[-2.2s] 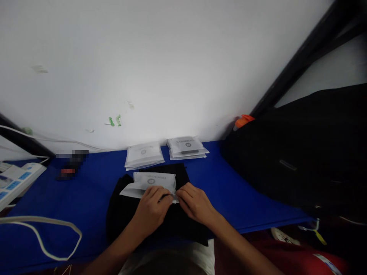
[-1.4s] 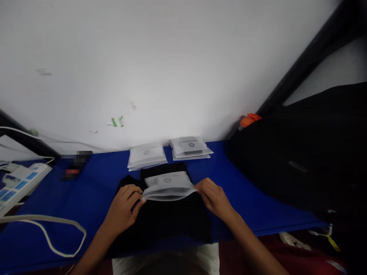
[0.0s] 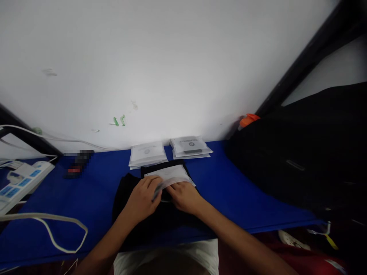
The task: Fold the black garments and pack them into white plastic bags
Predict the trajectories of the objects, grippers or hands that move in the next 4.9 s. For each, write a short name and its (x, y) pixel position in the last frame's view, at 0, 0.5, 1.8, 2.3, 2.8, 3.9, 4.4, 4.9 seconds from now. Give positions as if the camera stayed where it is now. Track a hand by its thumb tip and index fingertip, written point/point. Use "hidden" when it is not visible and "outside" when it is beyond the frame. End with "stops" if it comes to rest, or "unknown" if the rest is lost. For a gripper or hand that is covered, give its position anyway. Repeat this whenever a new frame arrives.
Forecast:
white plastic zip bag: (170, 176) (160, 164) (150, 151) stops
white plastic zip bag: (190, 145) (190, 145) (190, 145) (190, 145) (190, 145) (190, 145) (188, 146) (178, 155)
black garment: (167, 191) (173, 202) (162, 192) (164, 193) (165, 189) (167, 196) (168, 214) (168, 214)
left hand: (159, 190)/(165, 182) (138, 164)/(145, 154) (123, 194)/(128, 178) (144, 198)/(148, 193) (141, 182)/(138, 171) (134, 239)/(136, 229) (152, 218)/(146, 190) (150, 202)/(141, 182)
right hand: (172, 196)/(164, 188) (186, 221)/(169, 212) (200, 188)/(184, 185) (192, 195)/(183, 186) (184, 162)/(182, 157) (206, 216)/(200, 218) (196, 157)/(189, 149) (184, 161)/(176, 153)

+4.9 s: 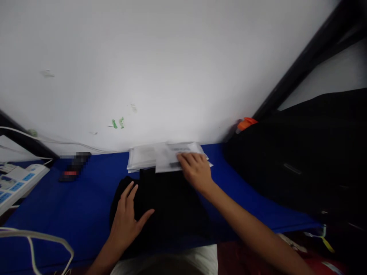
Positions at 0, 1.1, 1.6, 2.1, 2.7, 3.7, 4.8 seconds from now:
white plastic zip bag: (177, 158) (151, 195) (159, 192) (163, 194) (166, 184) (149, 154) (149, 154)
black garment: hidden hidden hidden hidden (168, 202) (170, 193) (164, 198)
left hand: (149, 207)/(139, 186) (177, 207)/(180, 208) (147, 204)/(152, 205) (152, 217)/(151, 215) (158, 196)/(162, 192) (160, 196)/(167, 177) (137, 201)/(145, 194)
right hand: (183, 164)/(175, 156) (185, 206)/(177, 207) (191, 199)/(182, 198) (198, 204)/(188, 206) (167, 203)/(160, 198) (184, 200)/(173, 191) (196, 190)/(185, 184)

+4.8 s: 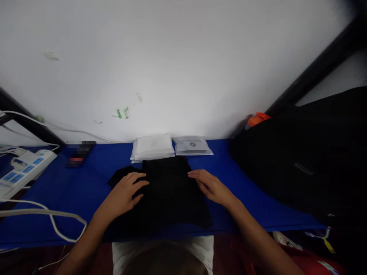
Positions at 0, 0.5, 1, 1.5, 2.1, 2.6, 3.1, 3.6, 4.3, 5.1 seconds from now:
white plastic zip bag: (193, 145) (193, 145) (193, 145) (193, 145) (191, 139) (163, 180) (156, 180) (158, 181) (171, 183) (172, 168)
black garment: (167, 189) (166, 186) (164, 187) (168, 188) (171, 211) (171, 211) (171, 211) (171, 211) (171, 211) hidden
left hand: (140, 190)/(148, 184) (142, 160)/(141, 157) (145, 175)/(144, 176) (142, 207)/(142, 204) (151, 210)/(145, 183) (150, 192)/(152, 195) (172, 194)/(176, 200) (168, 196)/(170, 202) (159, 197)/(159, 198) (151, 160)/(152, 163)
right hand: (198, 183)/(187, 177) (188, 161)/(186, 159) (178, 172)/(181, 173) (191, 203)/(194, 204) (200, 148)/(198, 140) (181, 186)/(174, 182) (181, 192)/(177, 194) (176, 200)/(173, 201) (202, 194)/(188, 190) (180, 224)/(169, 220)

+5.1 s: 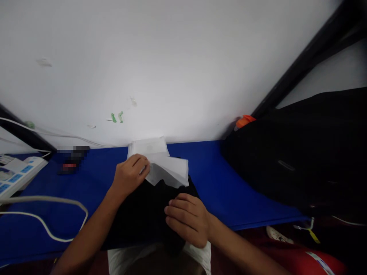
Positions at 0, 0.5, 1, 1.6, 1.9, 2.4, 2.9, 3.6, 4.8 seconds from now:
white plastic zip bag: (167, 170) (149, 150) stops
black garment: (170, 206) (166, 186) (161, 190) (161, 193) (163, 193) (160, 187) (157, 192) (161, 196) (164, 192)
left hand: (147, 162)/(147, 166) (167, 193)/(168, 166) (145, 200)/(144, 187) (129, 196)/(135, 183) (143, 211)/(147, 194) (133, 166)/(135, 164) (142, 188)/(141, 182) (139, 198)/(133, 187) (163, 184)/(157, 167)
right hand: (176, 224)/(165, 221) (169, 200)/(159, 196) (195, 192)/(181, 191) (193, 191)/(183, 185) (192, 199)/(179, 183) (179, 159)/(178, 155) (169, 181)/(173, 178) (183, 208)/(181, 206) (172, 178)/(175, 164)

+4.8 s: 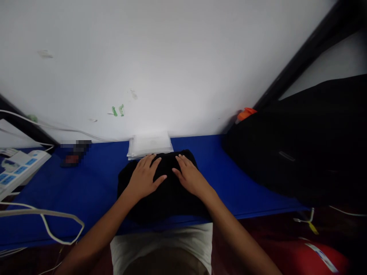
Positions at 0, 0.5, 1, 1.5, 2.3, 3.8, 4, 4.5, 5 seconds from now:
left hand: (164, 176)/(158, 159) (162, 176)/(149, 161) (160, 175)/(151, 161) (160, 175)/(151, 161) (160, 175)/(150, 161) (147, 163)/(149, 161) (147, 187)/(148, 186) (126, 176)/(126, 177) (126, 196)/(125, 186)
right hand: (173, 170)/(176, 157) (171, 168)/(177, 156) (172, 168)/(177, 156) (172, 168)/(177, 156) (173, 169)/(177, 157) (189, 159)/(186, 158) (197, 179)/(195, 178) (191, 182)/(190, 180) (191, 184)/(189, 181)

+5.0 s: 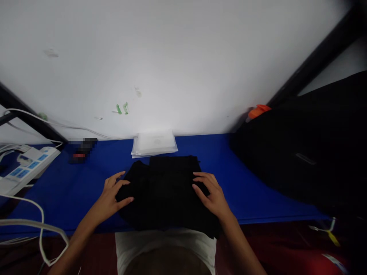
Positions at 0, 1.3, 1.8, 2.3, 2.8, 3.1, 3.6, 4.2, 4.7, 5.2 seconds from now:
white plastic zip bag: (154, 142) (154, 142) (154, 142) (154, 142) (162, 145) (170, 167) (165, 172) (169, 181) (171, 178) (158, 180)
black garment: (169, 189) (168, 187) (183, 187) (180, 185) (184, 191) (182, 185) (176, 183) (170, 184) (174, 180) (160, 182)
left hand: (130, 194)/(129, 184) (148, 183)/(139, 179) (176, 196)/(178, 183) (167, 167)/(169, 165) (150, 157)/(160, 153) (162, 194)/(184, 179) (159, 189)/(176, 178) (157, 199)/(164, 194) (154, 196)/(161, 199) (141, 190)/(146, 193)
right hand: (195, 185)/(193, 181) (198, 183)/(197, 180) (198, 185)/(195, 181) (196, 200)/(182, 192) (196, 206)/(175, 186) (183, 187)/(174, 180) (173, 186)/(167, 177) (168, 189)/(166, 183) (161, 202)/(158, 198) (178, 183)/(177, 183)

